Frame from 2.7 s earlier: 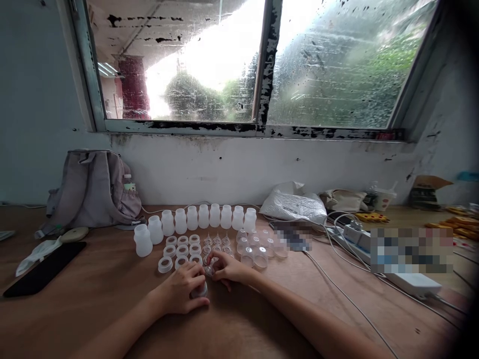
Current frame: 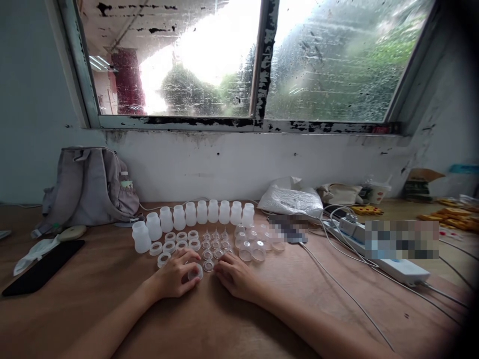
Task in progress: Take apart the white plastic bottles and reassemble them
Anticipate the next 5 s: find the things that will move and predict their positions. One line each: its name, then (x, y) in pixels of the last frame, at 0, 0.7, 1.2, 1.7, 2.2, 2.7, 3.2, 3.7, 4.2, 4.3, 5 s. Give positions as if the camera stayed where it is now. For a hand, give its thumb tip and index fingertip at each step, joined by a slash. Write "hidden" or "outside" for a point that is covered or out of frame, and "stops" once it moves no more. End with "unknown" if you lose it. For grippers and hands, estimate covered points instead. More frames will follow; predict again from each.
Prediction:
white screw ring: (195, 272) (195, 263) (206, 275) (208, 279) (208, 275) (219, 265) (220, 271) (221, 274) (220, 275) (220, 275) (215, 272)
clear silicone nipple: (208, 266) (209, 278) (207, 275) (208, 277) (208, 271) (220, 259) (220, 264) (220, 267) (220, 267) (220, 267) (215, 269)
left hand: (197, 277)/(198, 274) (197, 273)/(195, 273) (211, 288)/(208, 268) (213, 296)/(210, 270) (208, 265)/(209, 271) (212, 255)/(216, 257) (213, 270)/(218, 266) (211, 276)/(219, 270) (209, 280)/(221, 271) (210, 280)/(222, 272) (212, 279)/(217, 273)
right hand: (220, 274)/(214, 271) (222, 289)/(212, 286) (225, 276)/(220, 273) (226, 277)/(220, 273) (224, 283)/(215, 271) (225, 265)/(226, 261) (225, 268)/(222, 255) (225, 272)/(221, 259) (225, 273)/(219, 261) (226, 274)/(219, 261) (223, 276)/(217, 269)

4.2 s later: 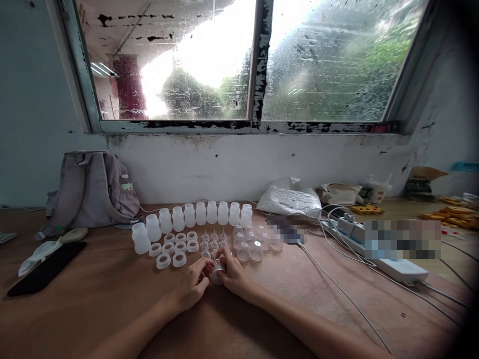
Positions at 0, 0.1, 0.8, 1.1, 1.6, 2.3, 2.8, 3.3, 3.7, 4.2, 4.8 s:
white plastic bottle: (141, 238) (141, 238) (141, 238) (141, 238) (141, 238) (141, 238) (141, 238) (141, 238) (140, 237) (201, 259) (201, 264)
white screw ring: (217, 275) (217, 275) (212, 273) (212, 274) (208, 266) (207, 266) (208, 269) (215, 255) (216, 254) (215, 256) (215, 258)
clear silicone nipple: (217, 267) (217, 267) (212, 270) (212, 271) (210, 264) (213, 265) (214, 269) (221, 255) stops
left hand: (207, 280)/(218, 271) (207, 280)/(219, 272) (209, 279)/(214, 273) (205, 276)/(210, 272) (202, 261)/(208, 259) (213, 271)/(212, 259) (211, 275)/(212, 262) (165, 226)/(156, 217) (148, 231)/(135, 227) (206, 267)/(204, 245) (206, 273)/(208, 252)
right hand: (223, 273)/(217, 261) (223, 274)/(217, 261) (221, 276)/(215, 269) (217, 275)/(214, 273) (218, 259)/(213, 259) (215, 268)/(219, 278) (217, 268)/(217, 274) (224, 254)/(225, 257) (224, 253)/(227, 256) (225, 255)/(227, 258) (224, 258)/(225, 259)

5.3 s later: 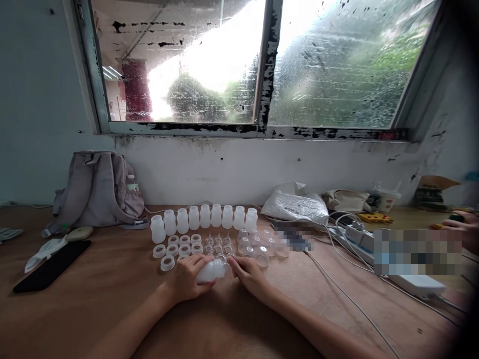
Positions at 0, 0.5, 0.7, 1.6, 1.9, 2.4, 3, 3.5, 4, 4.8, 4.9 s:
white plastic bottle: (209, 271) (208, 275) (210, 274) (211, 272) (208, 266) (208, 265) (208, 270) (207, 270) (172, 232) (144, 236) (144, 236)
white screw ring: (221, 267) (220, 270) (222, 270) (223, 268) (220, 261) (220, 259) (221, 264) (220, 265) (172, 217) (142, 223) (142, 223)
clear silicone nipple: (226, 264) (226, 267) (228, 268) (230, 265) (227, 258) (226, 255) (228, 261) (227, 263) (172, 211) (141, 218) (141, 218)
clear plastic cap: (249, 254) (249, 254) (249, 254) (246, 262) (242, 247) (229, 252) (227, 260) (226, 262) (172, 213) (141, 220) (141, 220)
left hand: (212, 282)/(216, 259) (213, 286)/(216, 260) (215, 289)/(217, 262) (218, 281)/(220, 265) (215, 273)/(215, 263) (216, 271)/(215, 262) (219, 277)/(218, 268) (218, 276)/(218, 266) (176, 236)/(173, 227) (153, 230)/(140, 228) (154, 230)/(135, 225)
right hand: (229, 258)/(237, 276) (227, 268)/(231, 270) (224, 282)/(222, 264) (249, 261)/(245, 252) (243, 246)/(241, 240) (237, 248)/(231, 243) (233, 256)/(230, 253) (231, 260)/(232, 259) (228, 263)/(226, 251) (226, 265)/(224, 259) (226, 265)/(223, 259)

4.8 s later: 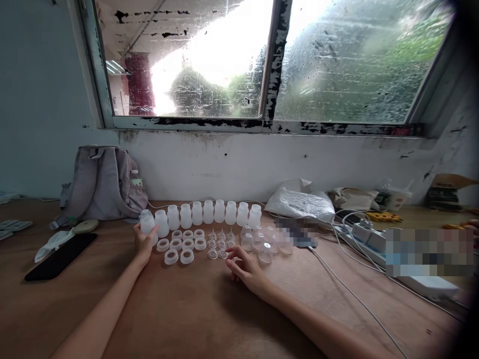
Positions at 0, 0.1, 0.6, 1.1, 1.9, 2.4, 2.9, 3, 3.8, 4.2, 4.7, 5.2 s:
white screw ring: (187, 256) (187, 256) (188, 255) (207, 257) (219, 275) (218, 274) (227, 268) (226, 268) (227, 271) (221, 269) (214, 267) (213, 264)
clear silicone nipple: (232, 251) (232, 251) (233, 253) (231, 254) (219, 273) (219, 269) (226, 261) (225, 261) (227, 265) (221, 266) stops
left hand: (157, 225)/(144, 222) (158, 225)/(139, 220) (192, 249)/(189, 253) (207, 265)/(207, 265) (223, 286)/(225, 270) (219, 263)/(218, 267) (221, 272)/(223, 264) (219, 280)/(223, 265) (219, 284)/(224, 268) (214, 273)/(219, 267) (206, 266)/(215, 260) (168, 229)/(160, 214)
right hand: (229, 261)/(227, 254) (229, 261)/(227, 254) (236, 255)/(233, 247) (231, 256)/(232, 253) (229, 267)/(222, 262) (229, 277)/(219, 265) (232, 267)/(231, 264) (231, 268)/(229, 263) (231, 268)/(228, 259) (225, 274)/(221, 267) (223, 269)/(222, 272) (225, 265)/(225, 269)

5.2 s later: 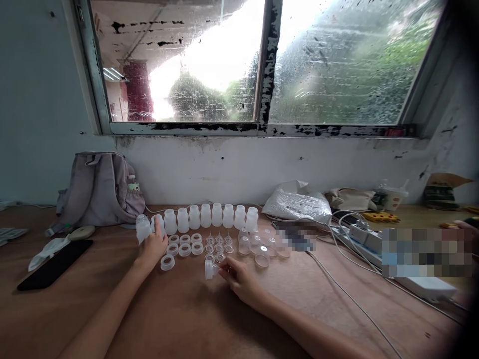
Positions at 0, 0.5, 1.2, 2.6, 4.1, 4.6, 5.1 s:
white plastic bottle: (158, 227) (179, 242) (205, 262) (205, 266) stops
white screw ring: (209, 269) (213, 264) (221, 256) (218, 263) (218, 263) (218, 265) (220, 267)
clear silicone nipple: (216, 269) (220, 264) (228, 256) (225, 262) (224, 262) (225, 264) (226, 267)
left hand: (164, 234)/(157, 219) (183, 247)/(186, 243) (203, 270)/(210, 250) (198, 272)/(209, 251) (198, 274)/(209, 253) stops
right hand: (221, 270)/(222, 274) (225, 264)/(225, 267) (233, 255)/(231, 256) (227, 262)/(227, 261) (228, 262)/(228, 262) (228, 262)/(232, 271) (224, 275)/(222, 260)

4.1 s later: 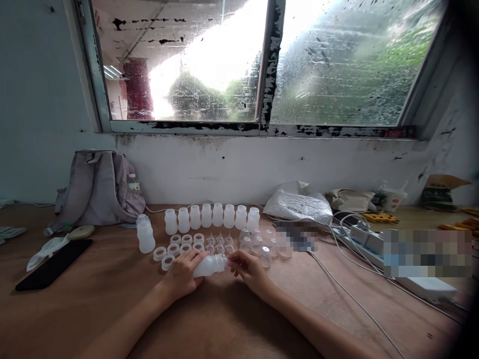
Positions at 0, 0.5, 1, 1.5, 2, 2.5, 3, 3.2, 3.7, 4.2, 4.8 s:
white plastic bottle: (205, 266) (206, 269) (206, 268) (207, 271) (207, 273) (209, 276) (211, 278) (212, 282) (214, 279) (212, 273) (205, 267)
white screw ring: (219, 263) (219, 266) (221, 268) (221, 267) (220, 269) (222, 269) (224, 275) (226, 281) (227, 269) (225, 267) (219, 263)
clear silicone nipple: (226, 262) (227, 265) (227, 268) (227, 266) (226, 267) (229, 267) (231, 274) (232, 272) (234, 266) (232, 264) (226, 261)
clear plastic cap: (264, 257) (264, 257) (264, 257) (264, 257) (264, 257) (264, 257) (264, 257) (264, 257) (264, 257) (264, 257) (244, 250)
left hand: (199, 274)/(210, 253) (200, 276)/(212, 255) (200, 276)/(211, 254) (202, 279)/(213, 256) (202, 282)/(214, 258) (205, 286)/(216, 261) (206, 288)/(217, 264) (210, 290)/(219, 266) (222, 294)/(223, 279) (215, 285)/(217, 260) (213, 279)/(211, 259)
right hand: (230, 263)/(230, 262) (230, 262)/(234, 272) (226, 275)/(223, 261) (230, 270)/(222, 260) (228, 272)/(226, 267) (225, 276)/(223, 264) (223, 289)/(223, 271) (224, 273)/(234, 293) (226, 274)/(227, 269) (232, 270)/(232, 262) (247, 247)/(250, 253)

